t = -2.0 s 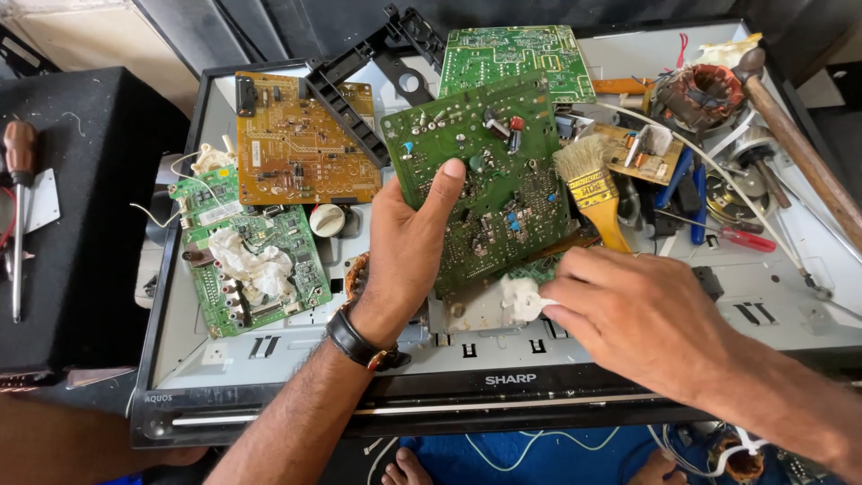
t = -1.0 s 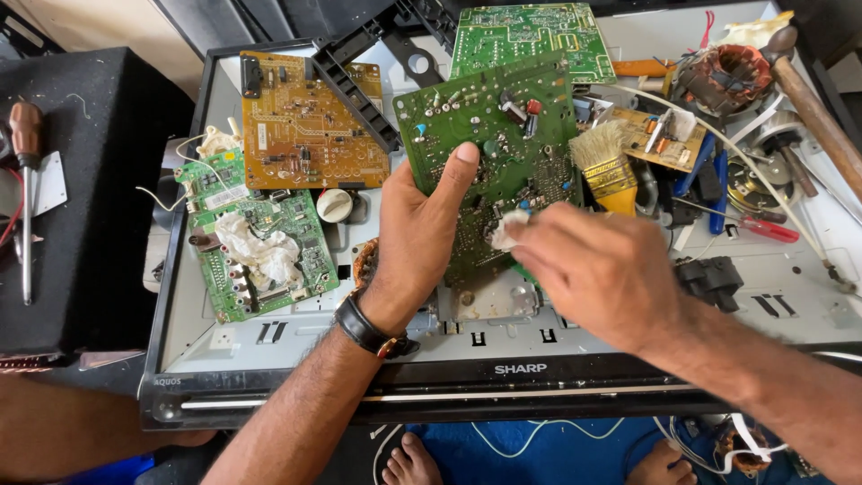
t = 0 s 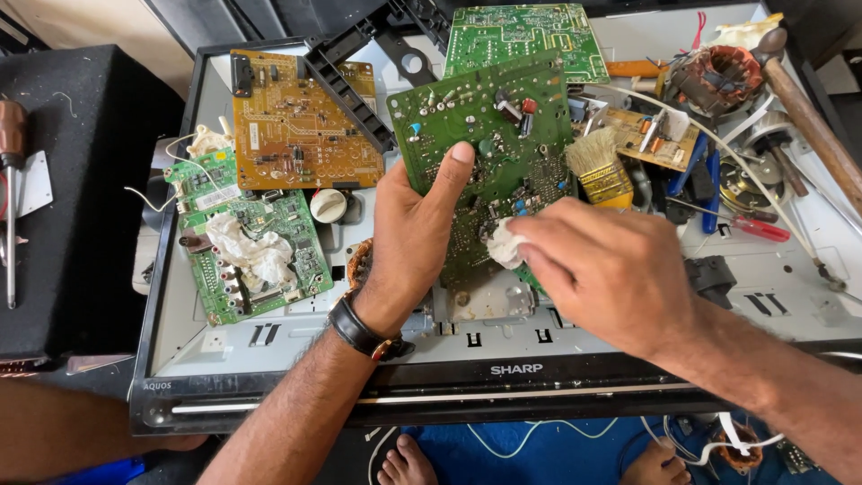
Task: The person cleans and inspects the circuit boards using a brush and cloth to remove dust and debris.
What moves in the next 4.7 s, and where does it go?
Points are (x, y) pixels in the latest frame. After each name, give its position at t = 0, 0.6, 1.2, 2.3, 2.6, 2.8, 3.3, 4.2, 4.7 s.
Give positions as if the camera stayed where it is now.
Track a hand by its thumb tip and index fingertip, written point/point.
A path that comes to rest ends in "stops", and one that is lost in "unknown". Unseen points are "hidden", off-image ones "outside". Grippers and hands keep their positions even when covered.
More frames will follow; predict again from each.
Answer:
dark green circuit board with blue and red components: (485, 164) (482, 163) (475, 162) (474, 162) (472, 164) (473, 164) (476, 163) (468, 164) (468, 154)
crumpled white tissue: (506, 242) (505, 232) (580, 230) (580, 230) (575, 228) (572, 248) (551, 336) stops
small flat metal blade: hidden hidden hidden hidden hidden (644, 270) (611, 320) (495, 178) (520, 211)
yellow paintbrush: (606, 182) (606, 182) (606, 182) (606, 197) (579, 168) stops
left hand: (463, 150)/(474, 155) (459, 149)/(469, 157) (453, 148)/(461, 138) (449, 146)/(462, 136) (447, 148)/(462, 149) (450, 147)/(465, 149) (450, 146)/(465, 150) (443, 144)/(460, 150) (444, 138)/(460, 143)
right hand: (519, 244)/(513, 230) (528, 229)/(514, 228) (640, 210)/(641, 206) (620, 263)/(630, 273) (620, 277)/(635, 266) (619, 294)/(591, 209) (629, 294)/(566, 297) (505, 198)/(517, 217) (533, 218)/(526, 205)

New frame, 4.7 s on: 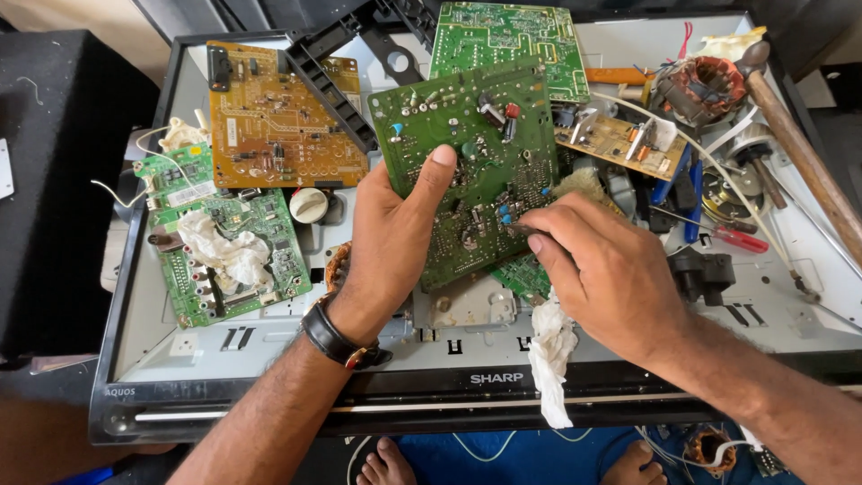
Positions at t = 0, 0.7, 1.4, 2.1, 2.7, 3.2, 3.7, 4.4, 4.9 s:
small flat metal blade: (520, 229) hidden hidden hidden hidden hidden hidden hidden (499, 255)
left hand: (445, 154)/(460, 157) (445, 142)/(446, 175) (450, 141)/(451, 170) (451, 141)/(444, 177) (451, 141)/(445, 174) (452, 140)/(452, 171) (450, 140)/(462, 158) (451, 143)/(447, 179) (446, 139)/(441, 183)
right hand: (533, 236)/(526, 222) (518, 230)/(514, 231) (509, 243)/(505, 244) (512, 247)/(505, 251) (506, 225)/(502, 224) (506, 229)/(502, 229) (507, 234)/(501, 241) (505, 232)/(508, 241) (501, 265)/(495, 252)

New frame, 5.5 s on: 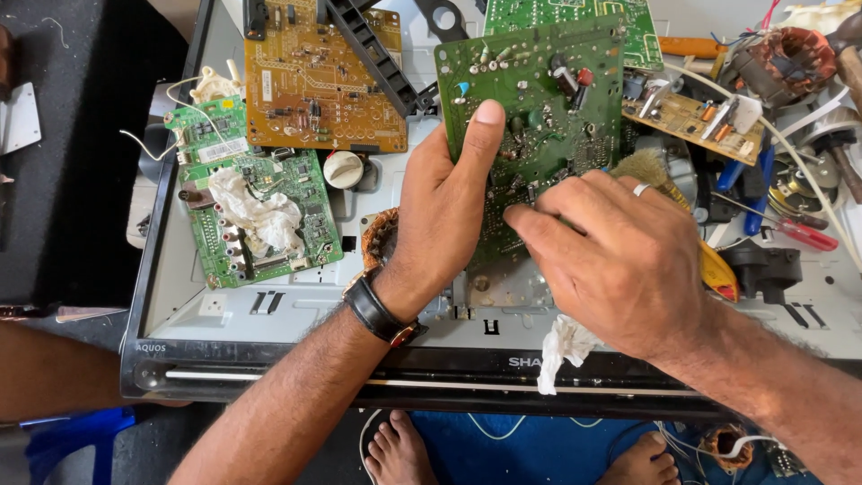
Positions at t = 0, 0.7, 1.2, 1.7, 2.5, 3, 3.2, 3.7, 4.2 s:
left hand: (491, 110)/(471, 163) (500, 112)/(474, 165) (493, 114)/(482, 162) (498, 115)/(478, 161) (508, 116)/(489, 163) (500, 112)/(488, 157) (498, 113)/(491, 156) (504, 115)/(502, 155) (505, 111)/(494, 159)
right hand: (532, 197)/(518, 213) (400, 407)/(397, 429) (396, 410)/(391, 425) (397, 409)/(392, 427) (573, 221)/(575, 234) (537, 190)/(538, 211) (544, 199)/(534, 218) (542, 209)/(536, 225) (547, 217)/(536, 232)

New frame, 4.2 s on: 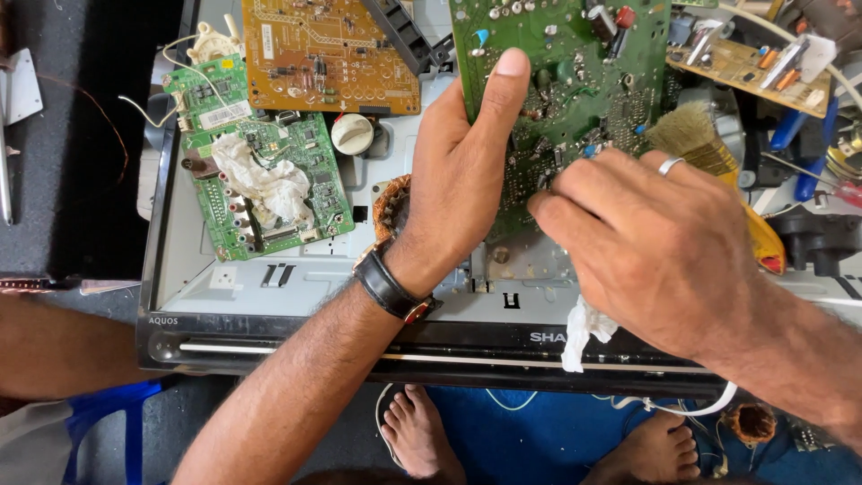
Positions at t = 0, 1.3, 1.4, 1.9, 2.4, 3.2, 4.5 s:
left hand: (514, 65)/(502, 123) (483, 57)/(465, 117) (486, 59)/(463, 124) (495, 62)/(469, 128) (500, 65)/(472, 132) (494, 64)/(471, 131) (488, 57)/(470, 124)
right hand: (561, 189)/(548, 205) (632, 112)/(628, 124) (620, 114)/(611, 129) (591, 101)/(591, 119) (596, 115)/(596, 118) (577, 136)/(575, 147) (546, 182)/(535, 189)

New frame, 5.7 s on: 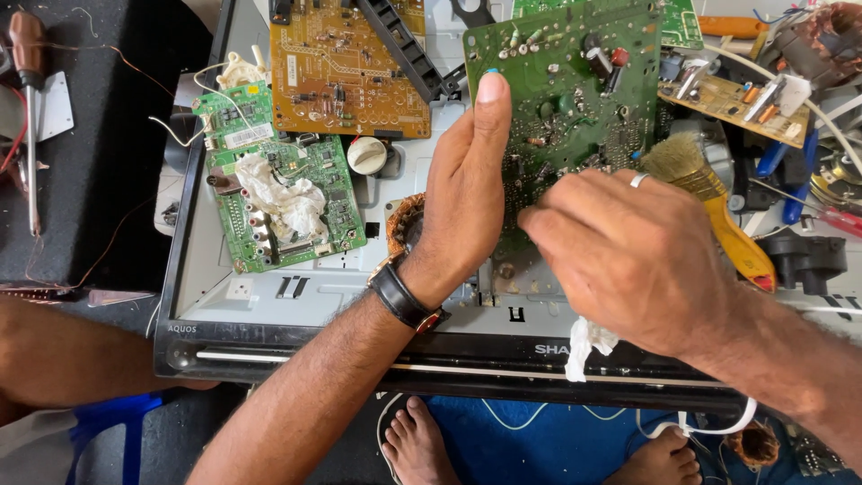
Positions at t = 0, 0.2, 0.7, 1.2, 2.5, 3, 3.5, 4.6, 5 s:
right hand: (542, 205)/(539, 226) (535, 210)/(542, 232) (539, 192)/(541, 212) (553, 188)/(536, 214) (553, 184)/(536, 209) (538, 206)/(536, 219) (546, 190)/(535, 210) (545, 203)/(527, 215) (532, 191)/(537, 210)

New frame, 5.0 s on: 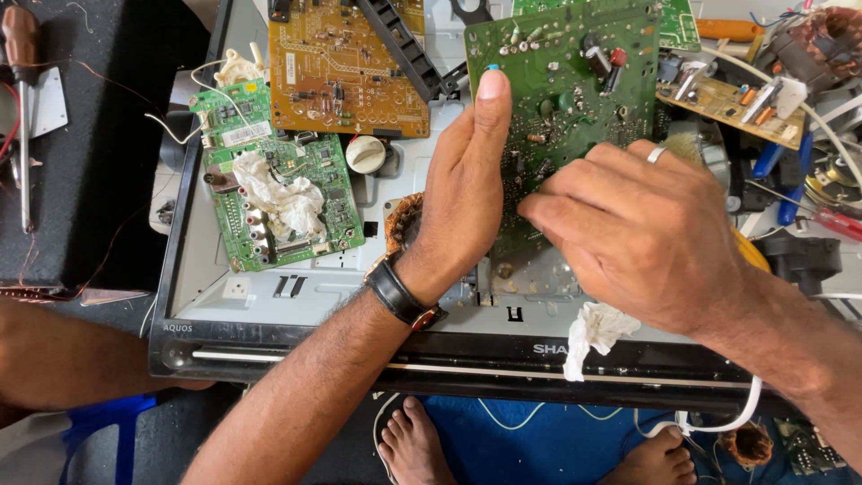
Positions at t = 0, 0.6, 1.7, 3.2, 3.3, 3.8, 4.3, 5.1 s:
right hand: (530, 190)/(535, 209) (531, 191)/(542, 206) (540, 187)/(526, 205) (538, 169)/(542, 201) (537, 178)/(533, 200) (543, 163)/(550, 189) (539, 184)/(545, 200) (552, 184)/(544, 193)

